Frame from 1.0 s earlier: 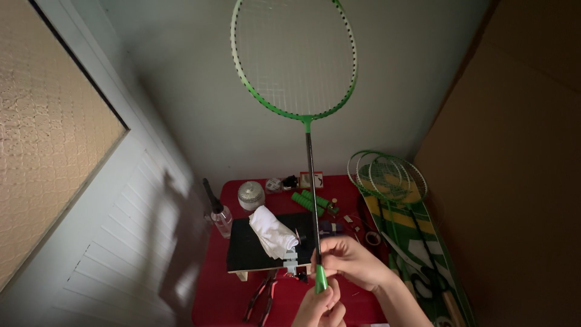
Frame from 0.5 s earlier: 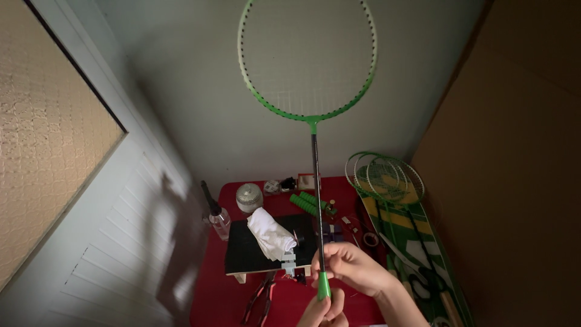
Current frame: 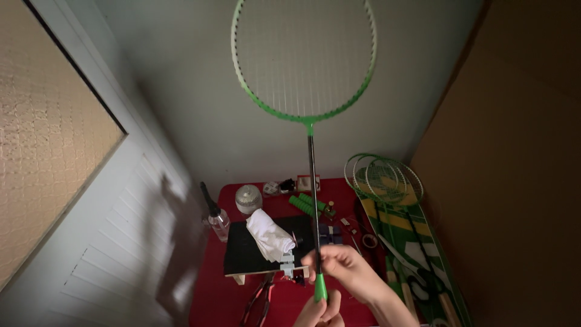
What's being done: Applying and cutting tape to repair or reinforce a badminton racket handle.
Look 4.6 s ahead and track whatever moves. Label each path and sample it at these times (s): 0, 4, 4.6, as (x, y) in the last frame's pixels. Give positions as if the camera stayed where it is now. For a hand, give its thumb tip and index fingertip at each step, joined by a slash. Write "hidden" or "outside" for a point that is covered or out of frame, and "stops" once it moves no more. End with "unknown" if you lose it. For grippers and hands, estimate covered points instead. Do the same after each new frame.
green and white badminton racket with bare wooden handle: (312, 168) (293, 197) (287, 179)
left hand: (321, 299)/(325, 314) (303, 301)/(303, 311) (294, 295)/(294, 302)
right hand: (325, 256)/(311, 270) (332, 266)/(316, 263) (348, 250)/(349, 246)

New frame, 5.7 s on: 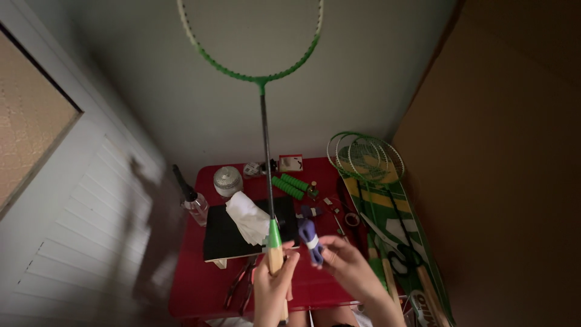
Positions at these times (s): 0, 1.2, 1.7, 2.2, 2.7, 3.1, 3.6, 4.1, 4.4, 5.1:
green and white badminton racket with bare wooden handle: (266, 132) (250, 135) (211, 131) (191, 137) (235, 129) (206, 127) (213, 142) (278, 177) (268, 197) (273, 205)
purple grip tape: (311, 243) (298, 249) (301, 250) (296, 256) (302, 261) (292, 253) (284, 254) (314, 262) (343, 265) (335, 267)
small white wrapper band: (312, 243) (306, 250) (306, 250) (298, 256) (307, 259) (307, 268) (343, 204) stops
left hand: (293, 256)/(292, 249) (296, 257)/(292, 260) (293, 254)/(292, 254) (281, 258)/(283, 254) (288, 263)/(278, 241) (280, 258)/(275, 244) (273, 257)/(270, 250) (299, 267)/(299, 266) (292, 270)/(293, 270) (299, 270)/(300, 275)
right hand: (324, 250)/(316, 245) (313, 260)/(310, 248) (307, 267)/(307, 261) (325, 256)/(322, 249) (325, 243)/(306, 253) (321, 274)/(320, 272) (344, 224)/(352, 201) (321, 267)/(318, 262) (350, 269)/(350, 265) (342, 271)/(340, 267)

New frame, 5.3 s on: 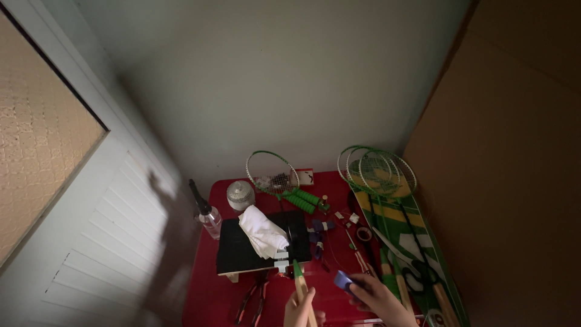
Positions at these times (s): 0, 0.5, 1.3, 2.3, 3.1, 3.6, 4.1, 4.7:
purple grip tape: (344, 281) (322, 259) (308, 256) (315, 238) (321, 207) (324, 235) (317, 237) (335, 230)
left hand: (310, 287)/(306, 291) (301, 274)/(282, 260) (307, 266)/(312, 252) (306, 278)/(304, 268) (290, 231)/(295, 230) (282, 237)/(278, 226) (216, 247)/(214, 247) (226, 273)/(224, 275)
right hand: (353, 285)/(350, 281) (328, 267)/(324, 257) (340, 233)/(333, 230) (445, 135)/(437, 134) (413, 174)/(402, 153) (350, 245)/(345, 247) (405, 209)/(399, 208) (445, 177)/(456, 188)

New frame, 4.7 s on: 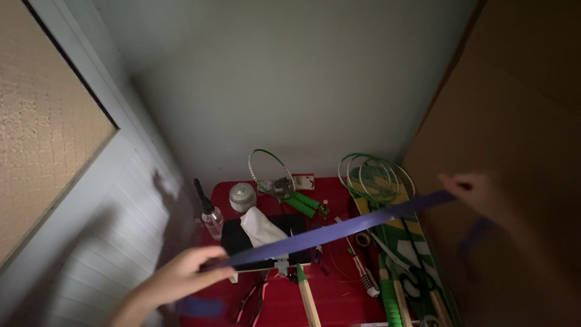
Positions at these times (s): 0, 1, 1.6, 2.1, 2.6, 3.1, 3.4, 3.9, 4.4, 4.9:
purple grip tape: (336, 232) (314, 290) (333, 235) (332, 236) (326, 235) (330, 232) (331, 236) (334, 241) (331, 242) (337, 222)
left hand: (229, 268)/(227, 271) (251, 255)/(253, 251) (289, 240)/(290, 244) (287, 235)/(294, 224) (279, 221)/(285, 219) (322, 250)/(327, 242) (319, 246)/(321, 240) (319, 261)/(325, 246) (311, 254)/(312, 253) (269, 226)/(273, 229)
right hand: (446, 184)/(456, 196) (378, 209)/(371, 202) (341, 235)/(351, 247) (350, 242)/(342, 232) (352, 243)/(342, 231) (347, 229)/(339, 212) (351, 228)/(347, 212) (356, 231)/(347, 213) (358, 234)/(349, 215) (369, 225)/(366, 224)

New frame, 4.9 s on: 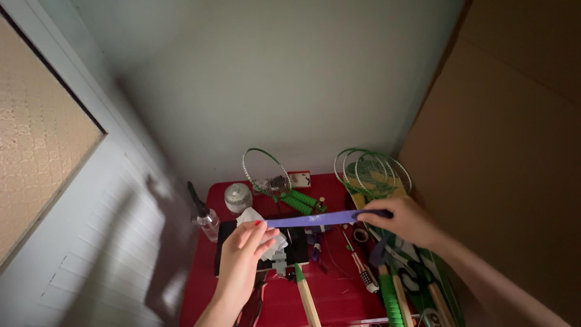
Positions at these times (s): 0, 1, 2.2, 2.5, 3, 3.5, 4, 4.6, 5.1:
purple grip tape: (331, 218) (345, 234) (351, 214) (352, 214) (320, 258) (341, 270) (335, 269) (319, 257) (324, 257)
left hand: (262, 225)/(266, 228) (287, 222)/(265, 190) (299, 264)/(310, 263) (298, 261)/(314, 256) (307, 270)/(316, 257) (324, 296)/(333, 284) (328, 295)/(334, 289) (322, 283)/(326, 271) (321, 281)/(326, 263)
right hand: (363, 220)/(361, 219) (337, 245)/(334, 245) (369, 199)/(375, 203) (363, 201)/(364, 201) (325, 271)/(310, 252) (341, 270)/(335, 260) (340, 263)/(330, 260) (333, 279)/(331, 271) (326, 278)/(323, 280)

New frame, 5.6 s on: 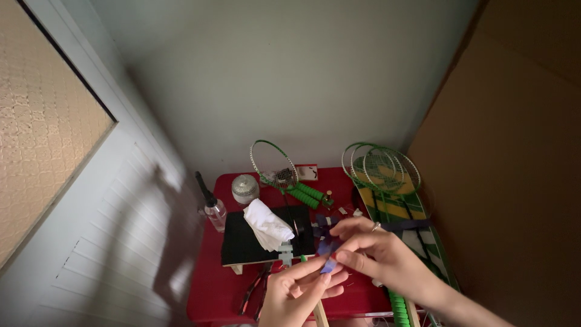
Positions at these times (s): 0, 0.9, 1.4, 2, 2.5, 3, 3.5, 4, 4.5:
purple grip tape: (330, 249) (334, 246) (334, 239) (340, 238) (346, 240) (352, 231) (354, 244) (358, 251) (351, 253)
clear plastic backing film: (334, 257) (346, 225) (350, 212) (359, 201) (360, 202) (362, 199) (359, 208) (372, 210) (374, 216)
left hand: (325, 274)/(332, 252) (306, 285)/(314, 266) (291, 299)/(299, 286) (294, 311)/(303, 300) (303, 310)/(311, 304) (303, 288)/(311, 276) (335, 225)/(350, 216) (350, 251)/(362, 243) (346, 260)/(350, 228)
right hand: (343, 257)/(337, 263) (366, 205)/(358, 212) (384, 176)/(374, 189) (394, 156)/(382, 165) (390, 150)/(379, 164) (382, 160)/(371, 177) (370, 171)/(359, 185) (396, 159)/(382, 177) (412, 167)/(400, 181)

